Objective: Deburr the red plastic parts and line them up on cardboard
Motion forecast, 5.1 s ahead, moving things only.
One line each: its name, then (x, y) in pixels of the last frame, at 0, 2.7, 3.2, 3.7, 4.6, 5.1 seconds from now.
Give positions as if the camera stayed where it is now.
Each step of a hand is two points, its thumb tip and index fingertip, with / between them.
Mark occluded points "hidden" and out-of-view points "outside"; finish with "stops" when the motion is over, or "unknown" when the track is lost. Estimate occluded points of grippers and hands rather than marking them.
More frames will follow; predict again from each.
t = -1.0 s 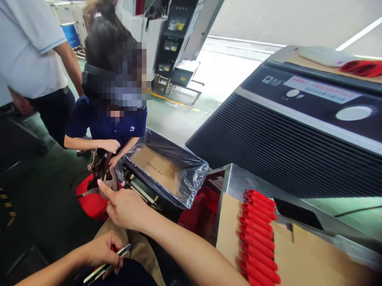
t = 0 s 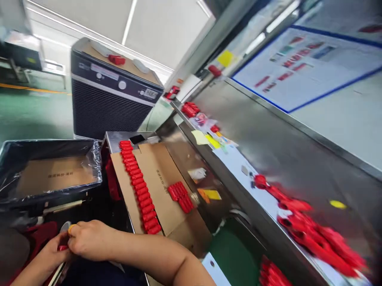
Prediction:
cream utility knife: (58, 272) (144, 188) (159, 201) (178, 217) (189, 232) (190, 234)
red plastic tube part: hidden (114, 206) (125, 217) (147, 209) stops
right hand: (71, 244)/(76, 246) (134, 186)/(131, 181) unknown

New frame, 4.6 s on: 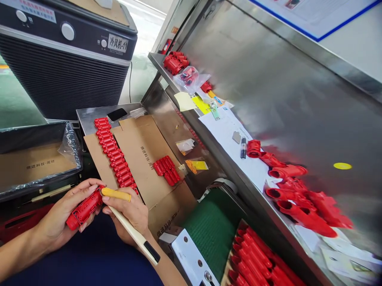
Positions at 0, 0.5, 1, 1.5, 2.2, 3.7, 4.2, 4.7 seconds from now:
cream utility knife: (135, 234) (136, 237) (136, 236) (131, 248) (161, 210) (153, 191) (165, 233) (184, 251)
red plastic tube part: (85, 208) (86, 211) (84, 212) (82, 211) (85, 205) (106, 116) (104, 117) (101, 118)
red plastic tube part: hidden hidden hidden hidden hidden hidden (163, 166) (145, 182)
left hand: (99, 186)/(103, 186) (100, 187)/(104, 186) (97, 190)/(101, 190) (99, 194)/(98, 198) (97, 187)/(104, 189) (110, 109)/(107, 112) (163, 164)/(163, 161) (143, 181)/(149, 177)
right hand: (104, 210)/(99, 199) (107, 208)/(102, 202) (105, 210)/(101, 206) (102, 213)/(96, 209) (137, 187)/(134, 187) (144, 178)/(142, 177) (155, 198)/(147, 196) (165, 211)/(159, 207)

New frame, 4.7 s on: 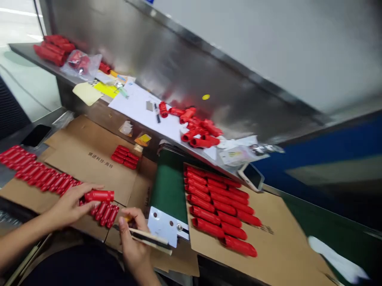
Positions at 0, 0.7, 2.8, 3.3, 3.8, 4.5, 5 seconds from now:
cream utility knife: (148, 238) (111, 230) hidden hidden outside outside outside
red plastic tube part: (100, 195) (54, 251) hidden hidden outside outside outside
left hand: (96, 197)/(102, 187) (42, 258)/(47, 240) unknown
right hand: (120, 218)/(117, 215) (74, 237)/(83, 243) unknown

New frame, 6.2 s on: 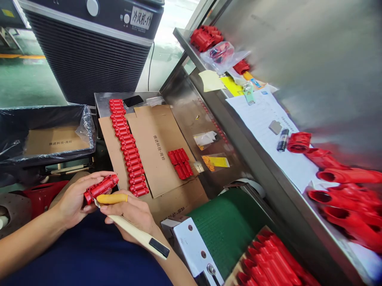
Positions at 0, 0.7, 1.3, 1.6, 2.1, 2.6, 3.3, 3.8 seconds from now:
cream utility knife: (138, 234) (141, 229) (140, 228) (142, 227) (143, 227) (148, 211) (139, 225) (136, 226)
red plastic tube part: (101, 189) (93, 178) (93, 177) (93, 178) (91, 179) (96, 181) (102, 185) (101, 185)
left hand: (106, 178)/(113, 175) (97, 179)/(86, 170) (95, 178)/(87, 170) (94, 179)/(86, 171) (91, 182)/(83, 173) (98, 179)/(91, 167) (101, 186)/(98, 182) (101, 186)/(98, 182)
right hand: (104, 215)/(99, 213) (117, 202)/(115, 190) (115, 200)/(111, 190) (116, 203)/(113, 192) (115, 204)/(113, 194) (118, 195)/(116, 191) (113, 198)/(108, 189) (113, 197)/(107, 188)

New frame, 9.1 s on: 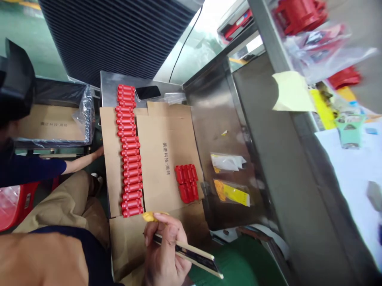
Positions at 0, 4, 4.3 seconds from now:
cream utility knife: (186, 253) (66, 216) (45, 220)
right hand: (175, 224)/(156, 215) (69, 200)/(69, 196) (58, 207)/(61, 203)

